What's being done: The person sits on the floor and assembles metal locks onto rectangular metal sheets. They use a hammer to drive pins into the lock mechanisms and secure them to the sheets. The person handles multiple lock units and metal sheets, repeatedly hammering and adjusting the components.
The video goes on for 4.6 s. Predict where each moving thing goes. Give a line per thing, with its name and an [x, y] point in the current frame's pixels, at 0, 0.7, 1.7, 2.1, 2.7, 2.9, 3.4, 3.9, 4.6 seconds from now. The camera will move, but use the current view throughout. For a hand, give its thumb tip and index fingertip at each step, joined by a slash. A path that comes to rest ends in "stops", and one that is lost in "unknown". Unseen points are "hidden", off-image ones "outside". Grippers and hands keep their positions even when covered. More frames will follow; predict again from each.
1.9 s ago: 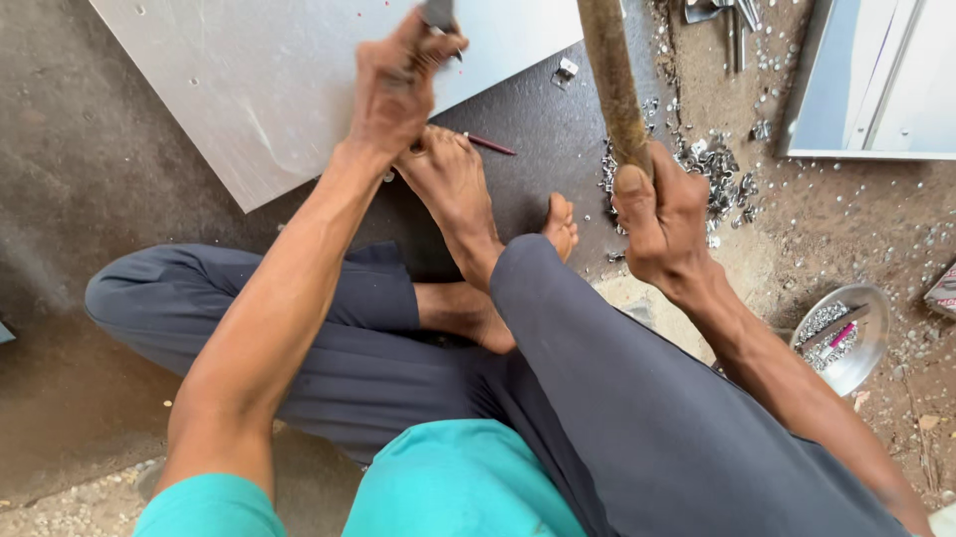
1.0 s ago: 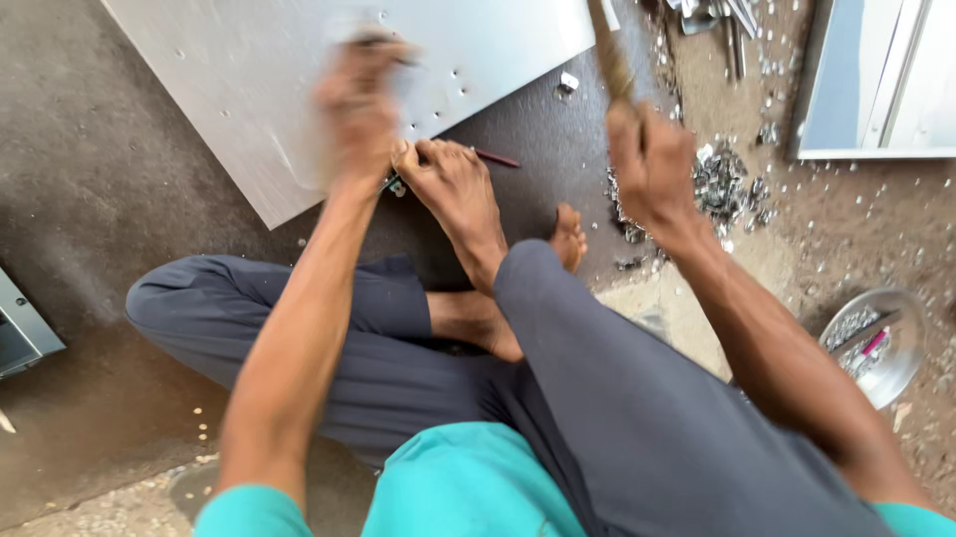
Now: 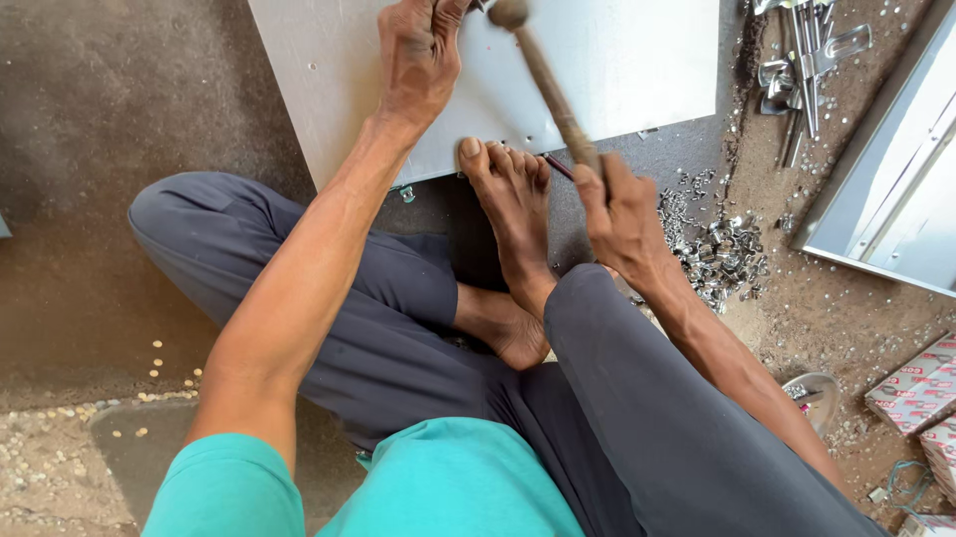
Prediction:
wooden-handled hammer: [556, 101] [598, 84] [639, 88] [641, 212] [621, 236] stops
steel punch: [476, 6] [506, 14] [534, 21] [458, 72] [464, 246] stops
red pencil: [559, 167] [559, 167] [559, 167] [559, 167] [589, 159] [640, 227] [575, 231] stops
left hand: outside [503, 22]/outside [537, 0]/[537, 9] [453, 89]/[467, 81] [409, 182]/[397, 150] [413, 211]/[382, 154] [414, 255]/[423, 209] [373, 218]/[379, 166] [502, 194]/[499, 175]
right hand: [580, 167]/[589, 187] [638, 158]/[633, 183] [649, 168]/[650, 202] [660, 264]/[663, 273] [586, 180]/[577, 152] [598, 203]/[585, 183] [638, 253]/[655, 254] [685, 180]/[692, 178] [642, 190]/[641, 186]

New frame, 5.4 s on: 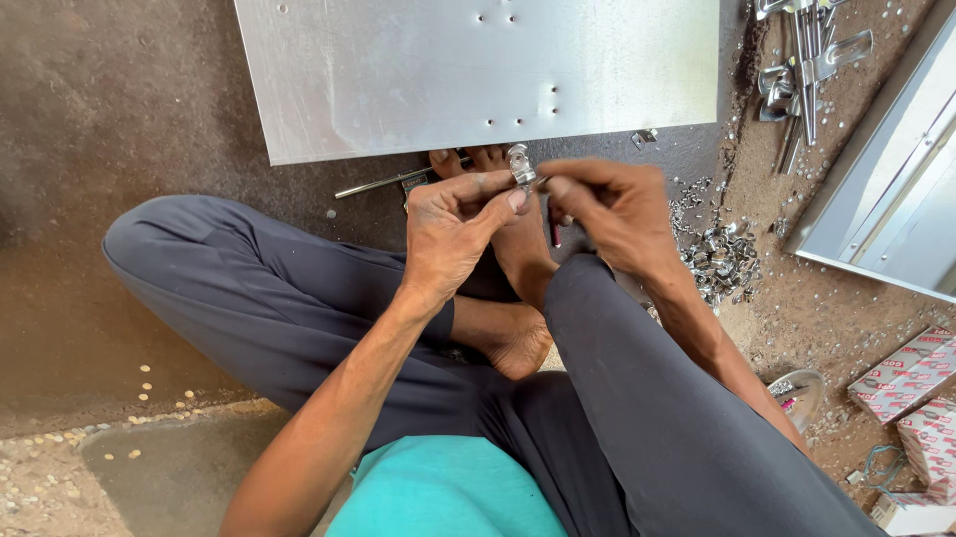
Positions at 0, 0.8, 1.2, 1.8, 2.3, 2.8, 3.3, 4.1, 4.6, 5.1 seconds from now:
rectangular metal sheet with folded rim: [478, 67] [478, 67] outside outside outside outside outside outside outside outside
wooden-handled hammer: [615, 239] [615, 239] [615, 239] [615, 239] [615, 239] [615, 239] [615, 239] [617, 202] [575, 102] [577, 65]
small shiny metal bracket: [520, 164] [491, 90] [477, 57] hidden hidden hidden hidden hidden hidden hidden
rectangular steel anvil block: hidden hidden hidden [437, 117] [473, 84] [498, 62] [486, 52] stops
left hand: [518, 198]/[520, 174] [467, 85]/[464, 71] [463, 188]/[457, 172] [731, 207]/[740, 126] [466, 8]/[487, 33] outside outside [428, 60]/[421, 48] [423, 47]/[432, 37] [432, 52]/[440, 37]
right hand: [554, 186]/[547, 169] [513, 86]/[512, 66] [470, 133]/[468, 50] outside outside [480, 110]/[520, 22] outside [547, 166]/[544, 142] [557, 172]/[558, 160] [590, 146]/[585, 148]

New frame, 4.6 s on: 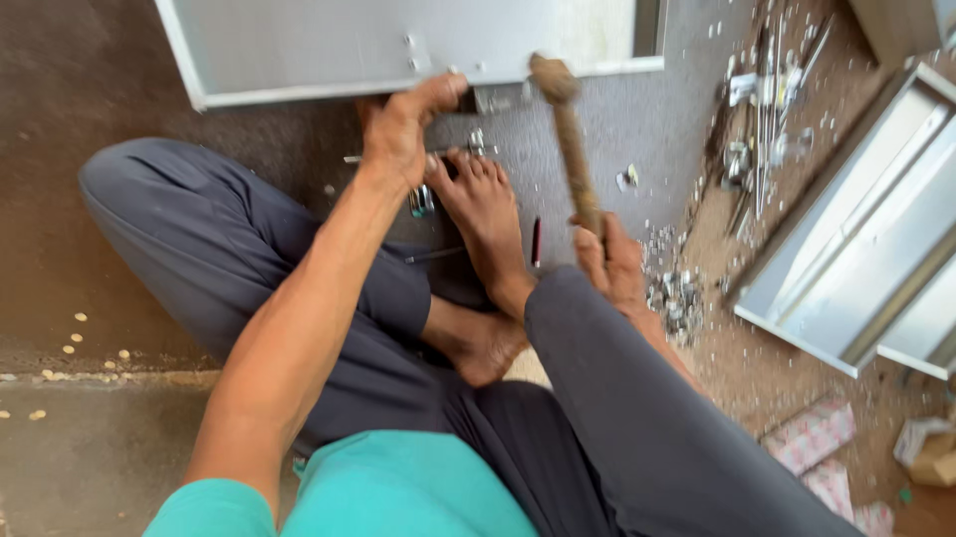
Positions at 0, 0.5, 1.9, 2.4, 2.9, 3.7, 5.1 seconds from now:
rectangular metal sheet with folded rim: [418, 30] [430, 38] [509, 26] [510, 37] [507, 36] [457, 4] [457, 4]
wooden-handled hammer: [575, 164] [583, 134] [659, 98] [655, 152] [586, 162] [603, 246] [603, 246]
small shiny metal bracket: [627, 178] [627, 178] [627, 178] [627, 178] [627, 178] [683, 207] [656, 181]
left hand: [452, 89]/[458, 83] [458, 96]/[465, 84] [508, 97]/[481, 71] [496, 105]/[479, 75] [491, 111]/[474, 79] [640, 209]/[653, 205] [602, 195]/[605, 185]
right hand: [552, 221]/[552, 211] [586, 204]/[578, 205] [632, 171]/[618, 179] [503, 209]/[503, 184] [607, 248]/[610, 228] [662, 252]/[674, 251] [624, 203]/[627, 193]

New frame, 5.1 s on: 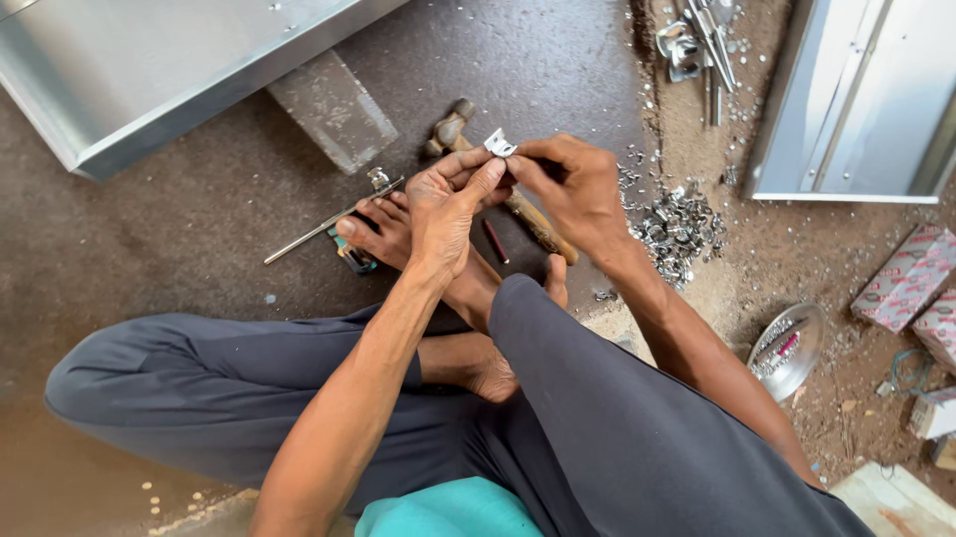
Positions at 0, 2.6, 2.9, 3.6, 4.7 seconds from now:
rectangular metal sheet with folded rim: [149, 52] outside [338, 7] outside [362, 45]
wooden-handled hammer: [515, 201] [515, 201] [515, 201] [515, 201] [436, 189]
small shiny metal bracket: [499, 145] outside hidden hidden hidden
left hand: [493, 164]/[496, 150] outside [389, 200]/[358, 169] [321, 85]/[329, 88] [359, 165]/[347, 144]
right hand: [519, 162]/[520, 149] outside [397, 90]/[396, 99] [399, 65]/[411, 67] [499, 226]/[497, 216]

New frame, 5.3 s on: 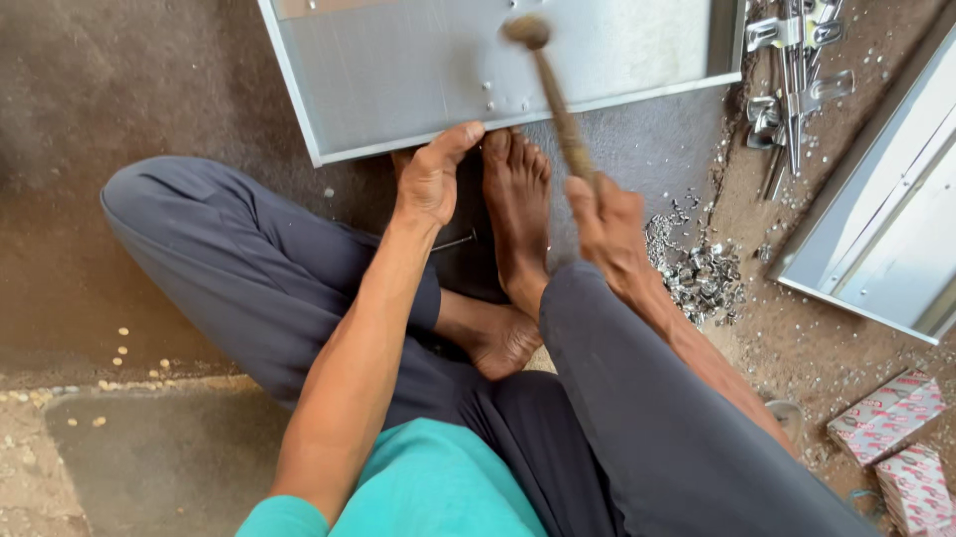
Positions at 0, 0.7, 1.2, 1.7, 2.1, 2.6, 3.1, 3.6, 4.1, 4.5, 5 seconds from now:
rectangular metal sheet with folded rim: [500, 52] [498, 17] outside [530, 0] outside [512, 17] [514, 14] outside outside outside [701, 40]
wooden-handled hammer: [563, 122] [620, 175] [689, 188] [689, 188] [689, 188] [619, 161] [574, 149] [671, 180] [686, 183] stops
sliding bolt latch with rod: [445, 191] [445, 191] [445, 191] [445, 191] [445, 191] [445, 191] [445, 191] [445, 191] [445, 191] [445, 191] [477, 207]
rectangular steel anvil block: hidden hidden [501, 80] [471, 130] stops
left hand: [472, 131]/[468, 108] [464, 116]/[464, 114] outside [462, 78]/[472, 82] outside [388, 71]/[351, 59] [383, 70]/[345, 48] [375, 56]/[310, 50] [484, 119]/[451, 81] [321, 50]/[382, 138] [501, 219]/[526, 194]
right hand: [586, 187]/[587, 184] [613, 222]/[615, 215] [470, 41]/[470, 7] [515, 101]/[529, 56] [584, 130]/[606, 88] [629, 249]/[622, 233] [482, 177]/[483, 162] [647, 227]/[651, 235] [605, 220]/[611, 207] [684, 251]/[646, 101] [729, 169]/[711, 135]

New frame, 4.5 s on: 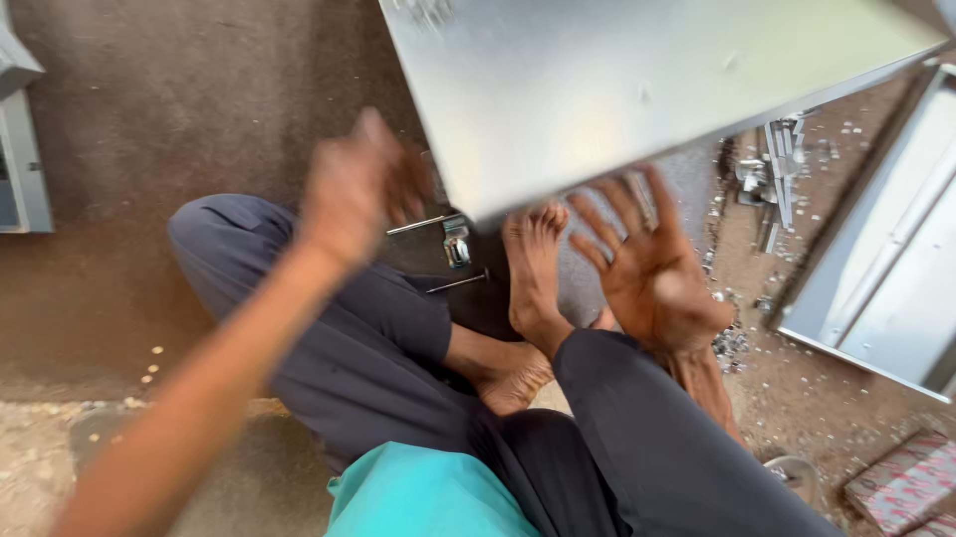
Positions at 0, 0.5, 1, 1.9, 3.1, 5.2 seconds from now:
rectangular metal sheet with folded rim: [627, 75] [677, 135] [555, 112] [555, 112] [555, 112] hidden
sliding bolt latch with rod: [451, 228] [488, 260] [426, 216] [515, 156] [527, 99] [462, 45]
left hand: [374, 123]/[413, 195] [511, 274]/[534, 252] [465, 206]/[467, 193] [571, 180]/[583, 164] [598, 109]/[603, 99] [482, 55]/[488, 27]
right hand: [670, 303]/[638, 178] [711, 238]/[696, 209] [669, 264]/[658, 268] [697, 269]/[706, 263] [714, 172]/[719, 182] unknown

